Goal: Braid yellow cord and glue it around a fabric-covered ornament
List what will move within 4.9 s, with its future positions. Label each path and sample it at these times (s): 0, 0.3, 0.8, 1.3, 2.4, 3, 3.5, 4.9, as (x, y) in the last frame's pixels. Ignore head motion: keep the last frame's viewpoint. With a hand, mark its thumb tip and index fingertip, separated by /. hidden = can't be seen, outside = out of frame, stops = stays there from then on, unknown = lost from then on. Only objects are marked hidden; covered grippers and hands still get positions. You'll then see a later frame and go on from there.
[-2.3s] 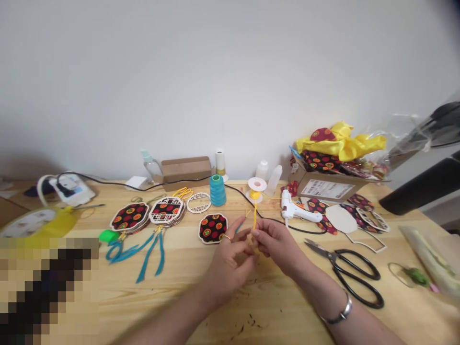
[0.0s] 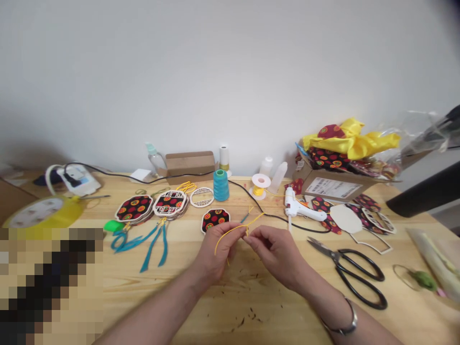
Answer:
right hand: (248, 238)/(249, 249) (250, 229)/(252, 245) (248, 229)/(257, 244) (252, 235)/(255, 244) (256, 234)/(253, 241) (249, 249)/(248, 255) (258, 233)/(256, 241) (254, 233)/(258, 238)

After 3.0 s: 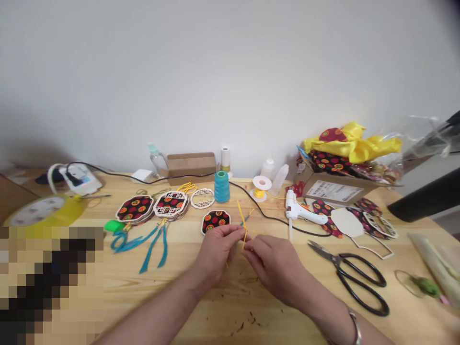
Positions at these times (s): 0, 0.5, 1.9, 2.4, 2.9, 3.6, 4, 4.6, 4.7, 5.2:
yellow cord: (245, 228) (249, 227) (256, 231) (263, 221) (262, 224) (256, 228) (255, 231) stops
right hand: (250, 252)/(249, 257) (259, 236)/(257, 244) (254, 235)/(259, 240) (264, 224)/(265, 231) (261, 224)/(263, 231) (256, 234)/(258, 241) (255, 236)/(258, 242) (256, 238)/(261, 242) (255, 239)/(260, 242) (255, 234)/(257, 240)

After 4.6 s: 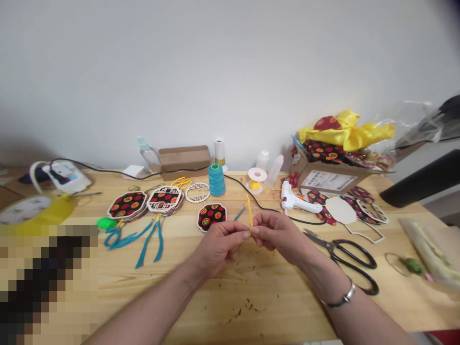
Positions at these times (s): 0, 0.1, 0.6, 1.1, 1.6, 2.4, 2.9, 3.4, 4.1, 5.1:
yellow cord: (252, 224) (251, 224) (250, 225) (245, 220) (241, 222) (254, 221) (254, 219) (253, 222) (257, 216) (252, 223)
left hand: (250, 233)/(250, 236) (251, 233)/(250, 237) (249, 230)/(250, 235) (244, 222)/(245, 225) (242, 220)/(243, 229) (250, 229)/(253, 231) (251, 229)/(255, 232) (248, 226)/(252, 231) (254, 245)/(261, 247) (250, 231)/(253, 235)
right hand: (250, 229)/(255, 232) (249, 230)/(255, 233) (250, 225)/(251, 231) (251, 226)/(257, 239) (244, 253)/(245, 257) (251, 219)/(258, 230) (252, 220)/(258, 231) (252, 223)/(256, 231) (255, 219)/(257, 225) (251, 227)/(255, 234)

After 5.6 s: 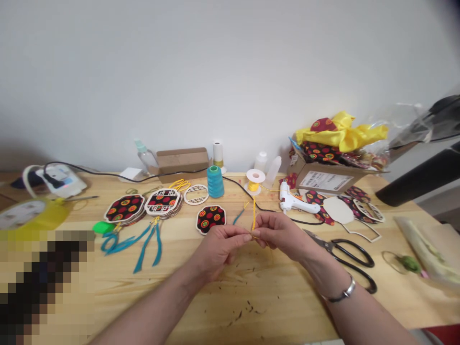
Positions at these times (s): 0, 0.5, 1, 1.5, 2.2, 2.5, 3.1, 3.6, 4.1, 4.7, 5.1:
yellow cord: (254, 226) (253, 228) (252, 228) (247, 224) (242, 220) (244, 219) (255, 222) (253, 219) (255, 232) (254, 232) (249, 225)
left hand: (253, 235)/(255, 239) (253, 238)/(254, 243) (253, 238)/(251, 242) (248, 228)/(248, 234) (242, 221)/(244, 230) (242, 223)/(243, 227) (249, 229)/(254, 233) (249, 230)/(253, 230) (253, 236)/(254, 242) (254, 236)/(253, 241) (249, 230)/(249, 235)
right hand: (250, 232)/(257, 235) (252, 234)/(257, 237) (251, 236)/(256, 236) (253, 225)/(253, 233) (248, 253)/(240, 256) (252, 226)/(249, 229) (250, 221)/(255, 229) (247, 226)/(252, 232) (260, 208)/(266, 219) (258, 209)/(264, 220) (249, 219)/(252, 229)

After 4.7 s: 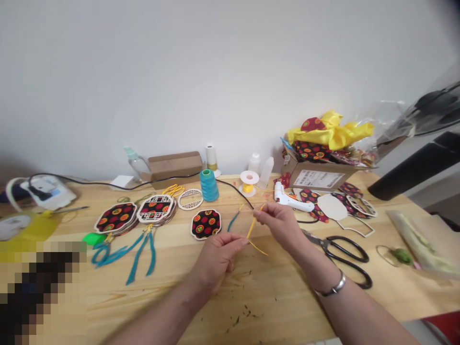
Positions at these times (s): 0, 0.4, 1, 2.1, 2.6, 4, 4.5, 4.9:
yellow cord: (249, 235) (243, 228) (246, 226) (249, 220) (252, 217) (247, 227) (246, 224) (244, 227)
left hand: (248, 239)/(248, 244) (243, 233)/(244, 238) (247, 235)/(251, 237) (237, 230)/(241, 232) (234, 228)/(238, 219) (246, 244)/(249, 249) (239, 239)/(238, 236) (244, 239)/(248, 230)
right hand: (252, 212)/(258, 222) (243, 222)/(247, 232) (244, 229)/(251, 237) (249, 223)/(252, 230) (252, 219)/(255, 226) (245, 228)/(250, 234) (243, 228)/(251, 233) (244, 232)/(247, 238)

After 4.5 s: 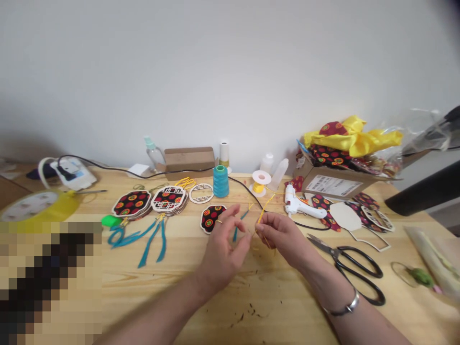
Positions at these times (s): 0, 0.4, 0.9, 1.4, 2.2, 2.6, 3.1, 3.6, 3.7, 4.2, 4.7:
yellow cord: (258, 222) (255, 225) (255, 227) (255, 228) (245, 219) (246, 224) (248, 222) (258, 222) stops
left hand: (249, 236)/(249, 233) (254, 237)/(258, 228) (255, 232)/(258, 235) (257, 237)/(256, 240) (247, 222)/(247, 225) (247, 223)/(249, 231) (248, 224)/(246, 228) (256, 232)/(258, 237) (257, 233)/(258, 237) (258, 234)/(260, 236) (257, 235)/(263, 236)
right hand: (255, 226)/(262, 232) (254, 230)/(257, 236) (253, 230)/(258, 234) (252, 234)/(259, 235) (254, 232)/(261, 244) (252, 252)/(250, 261) (259, 228)/(257, 234) (254, 222)/(260, 232) stops

